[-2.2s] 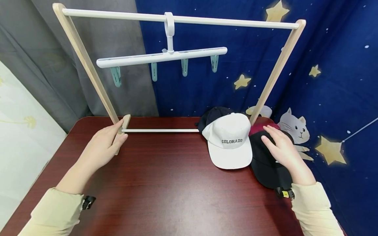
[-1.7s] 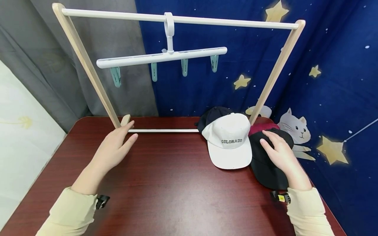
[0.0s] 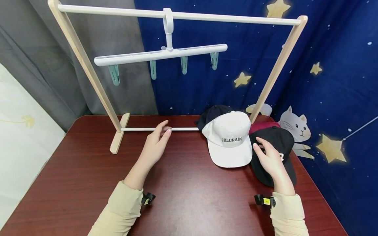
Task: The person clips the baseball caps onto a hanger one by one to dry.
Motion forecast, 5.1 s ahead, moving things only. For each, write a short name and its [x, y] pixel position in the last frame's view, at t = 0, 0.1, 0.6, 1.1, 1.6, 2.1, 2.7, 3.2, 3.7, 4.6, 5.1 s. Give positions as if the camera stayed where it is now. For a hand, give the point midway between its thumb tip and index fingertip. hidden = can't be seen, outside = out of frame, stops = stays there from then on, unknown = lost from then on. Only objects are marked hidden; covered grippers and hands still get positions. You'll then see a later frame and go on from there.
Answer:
left hand: [166, 125] [168, 125] [178, 125] [187, 127] [194, 129] [198, 134] [201, 137] [204, 140] [206, 143] [206, 144] [204, 148]
right hand: [253, 141] [253, 141] [251, 142] [250, 144] [251, 144] [251, 146] [250, 146] [249, 146] [249, 146] [246, 148] [245, 150]

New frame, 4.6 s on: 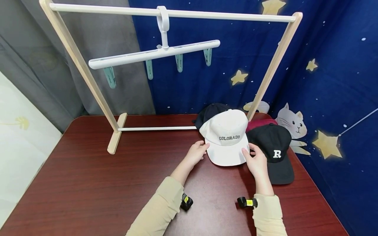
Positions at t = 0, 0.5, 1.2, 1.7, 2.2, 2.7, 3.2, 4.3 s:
white COLORADO baseball cap: [226, 136] [225, 138] [225, 138] [223, 138] [222, 138] [220, 137] [217, 136] [208, 137]
left hand: [203, 143] [202, 147] [203, 150] [202, 151] [200, 149] [197, 148] [195, 148] [186, 149]
right hand: [244, 146] [243, 148] [242, 149] [241, 149] [239, 149] [237, 147] [234, 147] [225, 146]

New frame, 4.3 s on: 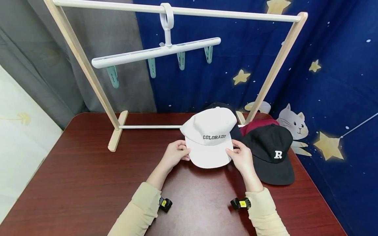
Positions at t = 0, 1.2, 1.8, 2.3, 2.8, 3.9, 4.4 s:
white COLORADO baseball cap: [209, 136] [194, 137] [186, 138] [179, 138] [174, 136] [163, 131] [155, 128]
left hand: [187, 148] [170, 149] [161, 149] [153, 149] [148, 147] [136, 143] [129, 141]
right hand: [226, 145] [213, 144] [205, 145] [198, 144] [194, 142] [183, 136] [176, 133]

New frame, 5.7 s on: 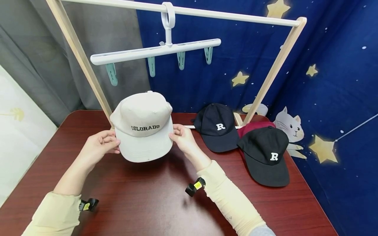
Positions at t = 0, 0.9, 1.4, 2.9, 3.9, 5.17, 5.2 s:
left hand: [116, 139] [115, 137] [113, 134] [101, 112] [98, 90] [105, 71] [105, 71]

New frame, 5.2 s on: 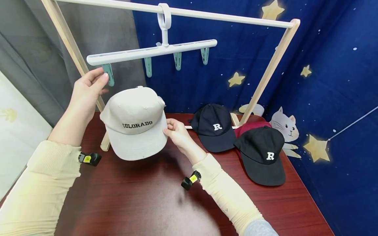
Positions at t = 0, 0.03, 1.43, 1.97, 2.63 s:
left hand: [102, 72] [102, 71] [106, 68] [109, 69] [111, 70]

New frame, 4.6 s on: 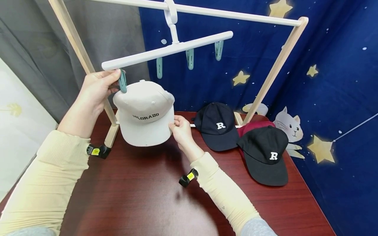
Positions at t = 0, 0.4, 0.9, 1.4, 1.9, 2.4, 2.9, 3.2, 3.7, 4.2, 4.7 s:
white hanger with teal clips: [174, 49] [172, 48] [171, 47] [174, 46] [175, 46] [182, 42] stops
left hand: [118, 72] [117, 74] [120, 75] [121, 75] [121, 79] [120, 83] [123, 89] [127, 93] [136, 101] [145, 108] [154, 114]
right hand: [165, 120] [162, 123] [159, 127] [156, 131] [155, 133] [157, 133] [158, 133] [161, 132] [167, 130] [177, 127] [190, 125]

